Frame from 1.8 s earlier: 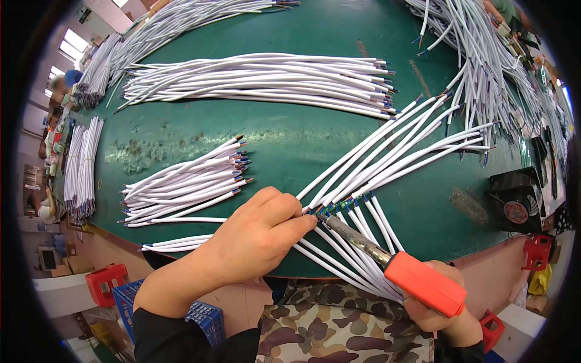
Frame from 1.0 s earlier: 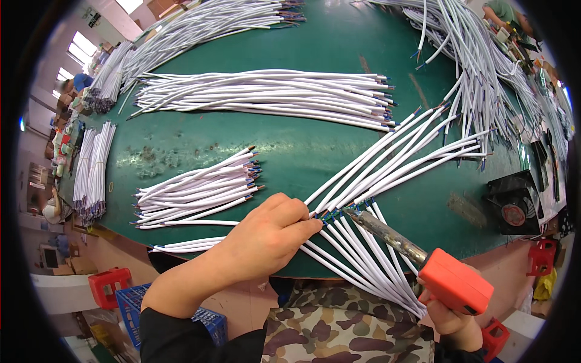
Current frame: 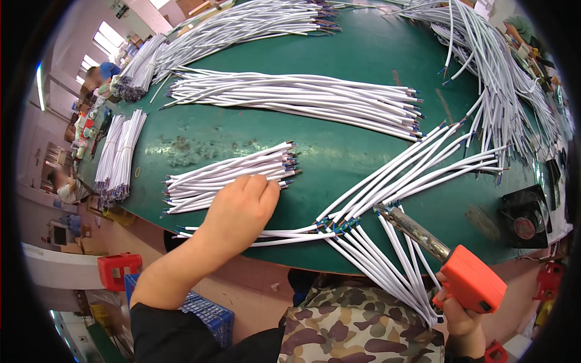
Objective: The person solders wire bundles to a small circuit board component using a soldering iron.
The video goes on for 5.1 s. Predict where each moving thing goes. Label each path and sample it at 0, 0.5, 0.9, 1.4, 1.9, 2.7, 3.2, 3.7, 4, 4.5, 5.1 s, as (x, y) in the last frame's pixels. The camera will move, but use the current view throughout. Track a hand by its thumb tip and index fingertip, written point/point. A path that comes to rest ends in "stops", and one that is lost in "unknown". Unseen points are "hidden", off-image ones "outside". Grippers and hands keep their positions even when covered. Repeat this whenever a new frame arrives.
orange soldering gun: (457, 268) (453, 271) (449, 272) (433, 277) (422, 275) (417, 279) (417, 278) (416, 279) (444, 276) (447, 274) (471, 264)
short white cable: (222, 201) (239, 225) (241, 227) (251, 230) (250, 230) (248, 230) (248, 229) (248, 229) (247, 229) (247, 230) hidden
left hand: (263, 201)/(272, 189) (323, 233)/(340, 220) (327, 233)/(338, 213) (326, 238)/(341, 231) stops
right hand: (450, 299)/(452, 274) (438, 310)/(441, 281) (439, 302)/(441, 282) (432, 304)/(428, 296) (427, 298)/(422, 291) (424, 298)/(418, 291) (421, 301)/(417, 293) (424, 302)/(418, 294) (439, 303)/(434, 293) (436, 301)/(434, 287) (453, 299)/(452, 288)

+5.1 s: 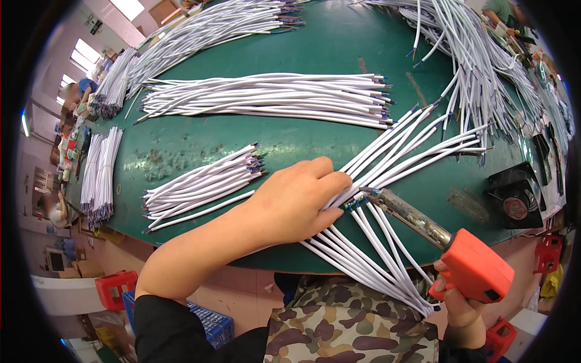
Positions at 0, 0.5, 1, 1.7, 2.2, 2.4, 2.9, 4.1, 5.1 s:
orange soldering gun: (460, 252) (458, 252) (464, 254) (450, 260) (433, 263) (427, 262) (411, 264) (401, 264) (447, 258)
short white cable: (207, 211) (207, 211) (210, 198) (234, 233) stops
left hand: (332, 204)/(347, 182) (330, 197)/(342, 182) (255, 181)/(264, 166) (301, 228)/(321, 212) (311, 225)/(317, 213) (311, 229)/(323, 220) stops
right hand: (444, 291)/(442, 279) (444, 290)/(443, 279) (452, 291)/(458, 258) (441, 297)/(442, 269) (432, 292)/(427, 274) (427, 290)/(421, 279) (418, 288)/(413, 273) (412, 290)/(409, 274) (434, 292)/(433, 277)

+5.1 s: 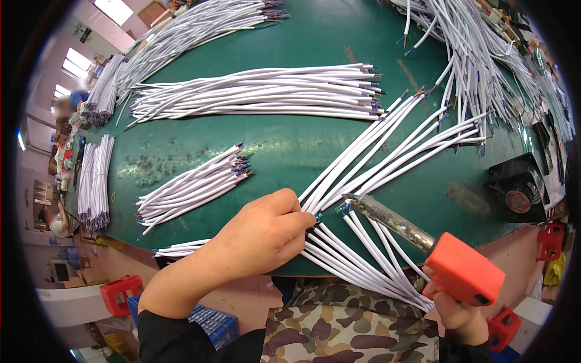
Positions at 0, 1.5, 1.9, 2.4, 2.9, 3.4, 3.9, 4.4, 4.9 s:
orange soldering gun: (445, 256) (477, 245) (478, 244) (462, 250) (433, 263) (417, 267) (411, 268) (407, 271) (405, 274)
short white cable: (222, 238) (236, 234) hidden hidden hidden hidden hidden hidden hidden
short white cable: hidden (188, 178) (201, 191) (218, 209) (235, 223) stops
left hand: (298, 231)/(313, 222) (222, 173)/(225, 161) (249, 189)/(272, 176) (303, 221)/(309, 197) (303, 234)/(321, 225) stops
right hand: (432, 293)/(431, 276) (458, 287)/(463, 249) (459, 288)/(463, 251) (442, 301)/(451, 261) (428, 295)/(422, 277) (420, 296)/(413, 283) (407, 299)/(419, 266) (406, 298)/(419, 265) (414, 300)/(408, 284)

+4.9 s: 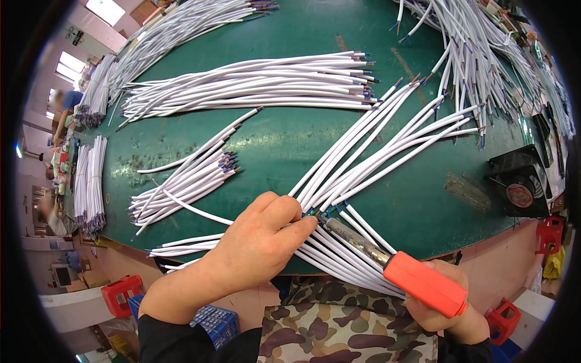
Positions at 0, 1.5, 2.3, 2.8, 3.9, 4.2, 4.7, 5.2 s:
orange soldering gun: (403, 271) (451, 250) (443, 259) (428, 262) (405, 266) (403, 266) (432, 258) (442, 255)
short white cable: (227, 221) (214, 219) stops
short white cable: (202, 150) (193, 150) (212, 229) (221, 234) stops
left hand: (294, 232)/(314, 222) (245, 116)/(242, 111) (310, 226)/(321, 211) (310, 228)/(323, 216) (298, 230)/(321, 217) stops
right hand: (412, 298)/(406, 282) (444, 287)/(446, 257) (433, 299)/(433, 272) (419, 297)/(422, 277) (406, 295)/(422, 259) (406, 297)/(424, 258) (433, 289)/(430, 283) (430, 294)/(434, 272)

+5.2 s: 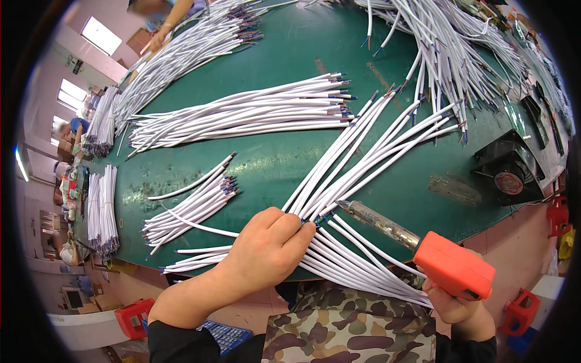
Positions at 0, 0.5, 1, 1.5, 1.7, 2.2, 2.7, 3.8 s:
orange soldering gun: (432, 253) (483, 239) (481, 233) (475, 235) (474, 238) (469, 240) (456, 245) (409, 256)
short white cable: (196, 184) (196, 184) (196, 184) (188, 187) (189, 185) (211, 218) (229, 230) (236, 243)
left hand: (294, 242)/(312, 227) (339, 188)/(351, 167) (339, 201)/(351, 167) (233, 165)/(226, 165) (230, 158)/(223, 158) (270, 201)/(292, 183) (294, 215)/(294, 194) (305, 230)/(319, 221)
right hand: (424, 292)/(425, 270) (463, 285)/(467, 246) (463, 282)/(468, 241) (461, 275)/(469, 238) (459, 281)/(464, 243) (457, 280)/(460, 250) (443, 285)/(444, 271) (409, 288)/(414, 263)

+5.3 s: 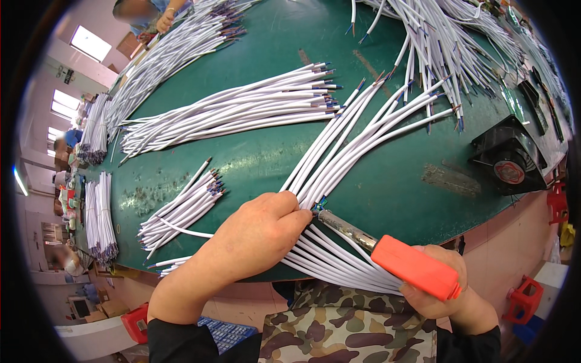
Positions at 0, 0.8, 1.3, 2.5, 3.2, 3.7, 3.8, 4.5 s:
orange soldering gun: (391, 255) (435, 241) (446, 230) (440, 243) (413, 245) (403, 245) (403, 246) (397, 249)
short white cable: (222, 245) (227, 248) (236, 246) hidden hidden hidden hidden hidden
short white cable: (182, 193) (182, 193) (179, 197) (227, 244) (228, 241) stops
left hand: (293, 227)/(306, 217) (298, 229)/(310, 218) (202, 163)/(198, 153) (299, 221)/(314, 206) (296, 224)/(315, 210) stops
right hand: (402, 283)/(409, 249) (426, 284)/(425, 268) (443, 269)/(446, 242) (433, 279)/(434, 260) (415, 280)/(421, 251) (408, 278)/(416, 247) (406, 279)/(416, 248) (407, 278)/(415, 241)

